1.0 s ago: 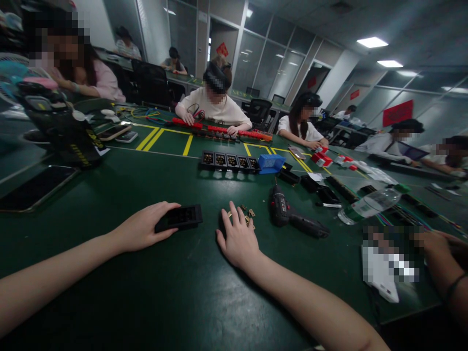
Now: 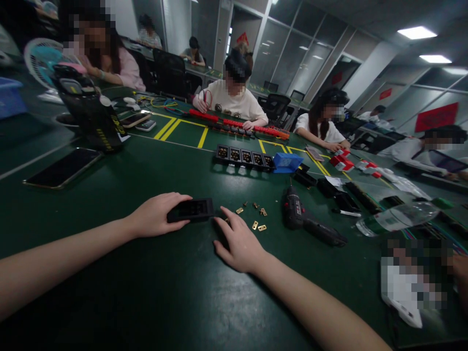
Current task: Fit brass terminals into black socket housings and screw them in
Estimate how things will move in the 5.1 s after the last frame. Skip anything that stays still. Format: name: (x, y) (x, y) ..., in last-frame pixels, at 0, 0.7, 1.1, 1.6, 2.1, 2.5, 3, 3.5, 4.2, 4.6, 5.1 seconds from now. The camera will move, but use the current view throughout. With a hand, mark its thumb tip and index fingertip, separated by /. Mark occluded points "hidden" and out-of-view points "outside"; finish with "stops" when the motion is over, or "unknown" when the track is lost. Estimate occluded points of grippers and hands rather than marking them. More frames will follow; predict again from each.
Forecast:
black socket housing: (191, 210) (189, 202) stops
brass terminal: (240, 211) (240, 211) (240, 211) (217, 205) (201, 236) (221, 209) (227, 224) (233, 240) hidden hidden (229, 217)
right hand: (217, 243)/(214, 219) (229, 220)/(226, 217) (247, 206)/(249, 205) (220, 233)/(218, 209) (205, 277)/(193, 252) (223, 238)/(216, 220) (223, 244)/(215, 239) (222, 244)/(224, 237) (218, 240)/(231, 245) (233, 214)/(233, 215) (232, 220)/(223, 206)

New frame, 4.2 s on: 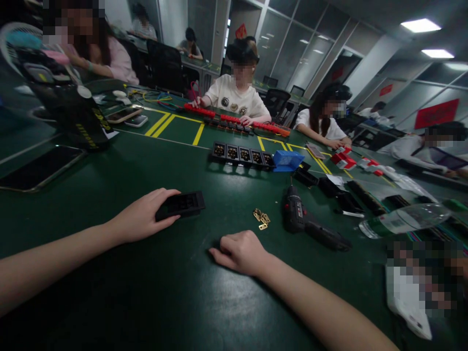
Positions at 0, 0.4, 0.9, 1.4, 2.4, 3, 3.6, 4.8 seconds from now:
brass terminal: hidden hidden (225, 222) (219, 224) (221, 231) (223, 231) (226, 232) (220, 233)
right hand: (212, 249)/(226, 254) (228, 220)/(229, 220) (228, 226)/(218, 210) (222, 223)/(215, 216) (222, 228)/(219, 223) (222, 229)/(218, 224) (223, 231)/(221, 228) (221, 233)/(220, 228)

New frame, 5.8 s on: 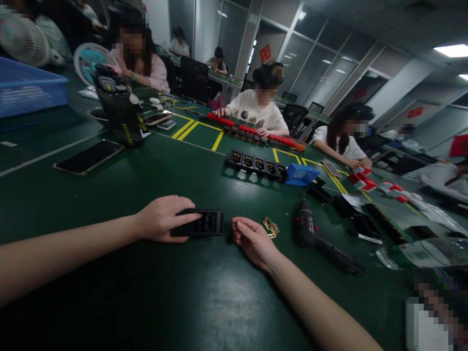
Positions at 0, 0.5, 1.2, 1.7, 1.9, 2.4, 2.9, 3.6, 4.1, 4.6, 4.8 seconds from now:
black socket housing: (197, 223) (197, 231) (195, 236) (196, 250) (197, 246) (199, 247) (200, 246) (200, 246) (200, 248) (200, 248) (200, 244)
brass terminal: (234, 223) (221, 253) (236, 220) (227, 230) (222, 230) hidden hidden hidden hidden hidden hidden
left hand: (187, 232)/(200, 218) (187, 238)/(199, 224) (186, 250)/(196, 229) (185, 241)/(194, 239) (186, 241)/(193, 239) (187, 267)/(197, 238) (189, 263)/(197, 236) (189, 263)/(197, 238) (187, 267)/(197, 238) (188, 263)/(196, 239) (189, 258)/(198, 235)
right hand: (236, 224)/(231, 221) (233, 257)/(224, 259) (238, 225)/(236, 224) (234, 234)/(231, 232) (226, 234)/(226, 236) (216, 236)/(216, 241) stops

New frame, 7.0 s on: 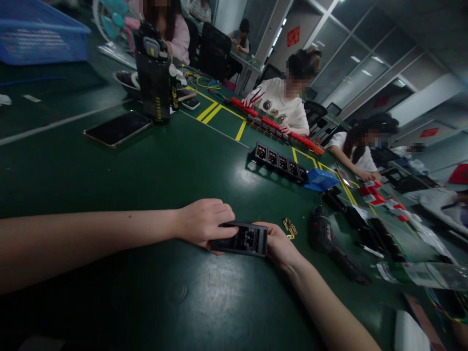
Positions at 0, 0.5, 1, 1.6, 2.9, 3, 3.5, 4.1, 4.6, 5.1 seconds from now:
black socket housing: (239, 238) (241, 238) (239, 233) (237, 232) (233, 219) (234, 218) stops
left hand: (228, 252)/(235, 231) (228, 252)/(234, 231) (229, 246)/(234, 226) (226, 242)/(237, 225) (226, 227)/(231, 218) (226, 227)/(232, 218) (225, 229)/(236, 209) (222, 224)/(236, 218) stops

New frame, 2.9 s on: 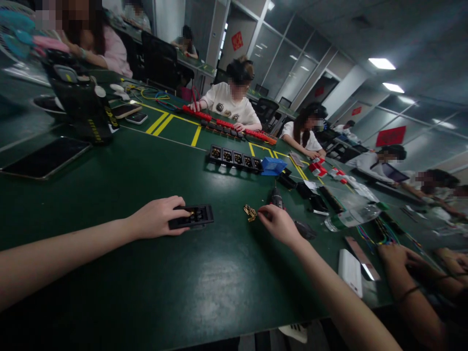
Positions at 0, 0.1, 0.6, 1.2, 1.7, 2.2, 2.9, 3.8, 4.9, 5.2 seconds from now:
left hand: (185, 226)/(190, 217) (185, 226)/(190, 216) (184, 228)/(191, 208) (181, 224)/(194, 216) (181, 223)/(192, 217) (181, 223)/(193, 216) (182, 223)/(194, 216) (184, 223)/(194, 216) (181, 240)/(186, 232) (182, 239)/(187, 232)
right hand: (260, 214)/(258, 213) (252, 210)/(251, 206) (244, 206)/(243, 202) (243, 207)/(243, 203) (247, 208)/(247, 207) (249, 205)/(249, 206) (249, 202)/(246, 201) (233, 202)/(236, 214) (228, 223)/(220, 219) (227, 218)/(226, 209)

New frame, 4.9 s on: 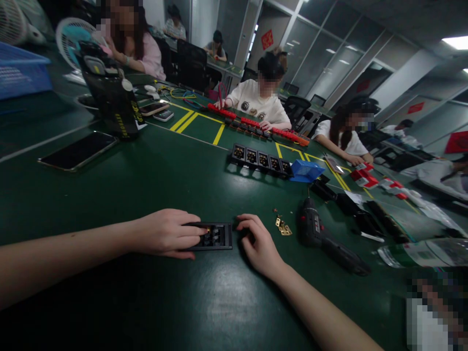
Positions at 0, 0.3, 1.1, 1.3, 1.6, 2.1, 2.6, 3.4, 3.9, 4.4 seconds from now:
right hand: (248, 239)/(238, 232) (247, 231)/(246, 220) (244, 231)/(237, 224) (248, 232)/(244, 213) (245, 227)/(245, 225) (239, 233)/(239, 215) (234, 243)/(229, 228) (227, 244)/(226, 238) (255, 218)/(253, 216) (254, 219)/(253, 213)

